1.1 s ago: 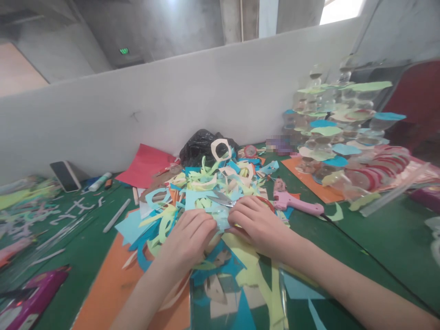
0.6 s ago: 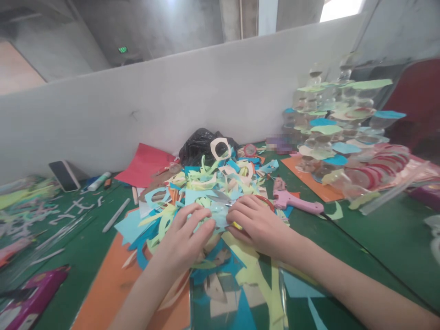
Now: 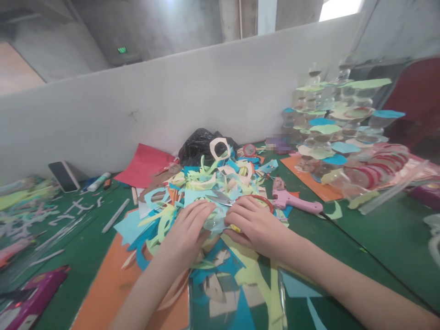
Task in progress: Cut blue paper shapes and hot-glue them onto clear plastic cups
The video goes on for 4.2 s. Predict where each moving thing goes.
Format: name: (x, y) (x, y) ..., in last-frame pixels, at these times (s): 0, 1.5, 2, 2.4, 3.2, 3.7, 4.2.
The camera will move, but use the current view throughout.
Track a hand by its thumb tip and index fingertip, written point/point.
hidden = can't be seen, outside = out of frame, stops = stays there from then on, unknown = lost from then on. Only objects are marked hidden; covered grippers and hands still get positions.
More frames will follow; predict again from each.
small clear plastic cup: (216, 222) (215, 223) (211, 218) (209, 217) (216, 227) (217, 229) (223, 238)
left hand: (203, 224)/(216, 209) (204, 223)/(217, 211) (192, 217)/(208, 203) (194, 218)/(208, 203) (201, 226)/(212, 222) (208, 228)/(219, 228) (170, 213)/(172, 201)
right hand: (224, 229)/(227, 229) (229, 227)/(228, 233) (229, 228)/(230, 231) (229, 219)/(230, 225) (233, 205)/(241, 217) (221, 235)/(218, 218) (223, 246)/(229, 225)

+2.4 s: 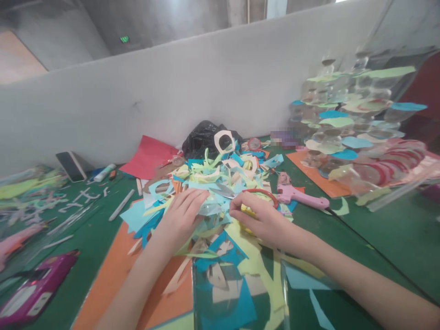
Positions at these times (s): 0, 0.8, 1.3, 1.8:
small clear plastic cup: (212, 209) (219, 218) (220, 221) (226, 229)
left hand: (198, 209)/(212, 195) (205, 217)/(216, 213) (211, 219)/(223, 219) (174, 203)/(176, 192)
right hand: (233, 211)/(234, 217) (237, 197)/(245, 209) (225, 226)/(222, 210) (226, 237)/(232, 217)

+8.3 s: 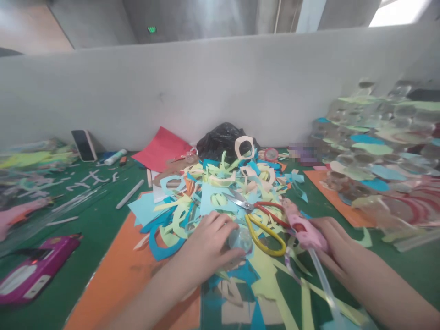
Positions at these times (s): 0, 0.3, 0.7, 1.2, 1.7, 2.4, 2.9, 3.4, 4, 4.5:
red-rimmed clear plastic cup: (271, 155) (271, 155) (271, 155) (271, 155) (271, 148) (256, 165) (250, 231) (247, 236) stops
left hand: (246, 255)/(238, 234) (232, 231)/(224, 214) (196, 194)/(190, 199) (184, 191)/(173, 205) (180, 205)/(178, 213) (197, 211)/(198, 216) (214, 227)/(220, 229) (224, 236)/(228, 233) (240, 249)/(233, 243) (238, 249)/(233, 245)

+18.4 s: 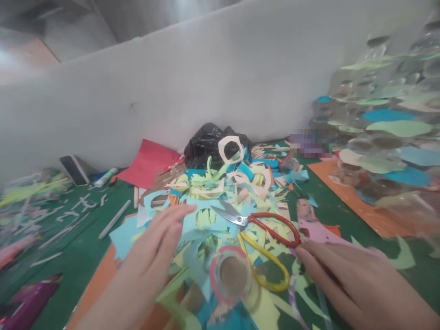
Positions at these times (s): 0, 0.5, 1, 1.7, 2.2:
red-rimmed clear plastic cup: (231, 274) (230, 272) (233, 285) (239, 294) (239, 294)
right hand: (303, 256)/(302, 270) (313, 246)/(319, 269) (337, 257)/(324, 275) (349, 243)/(318, 228) (352, 250)/(342, 253)

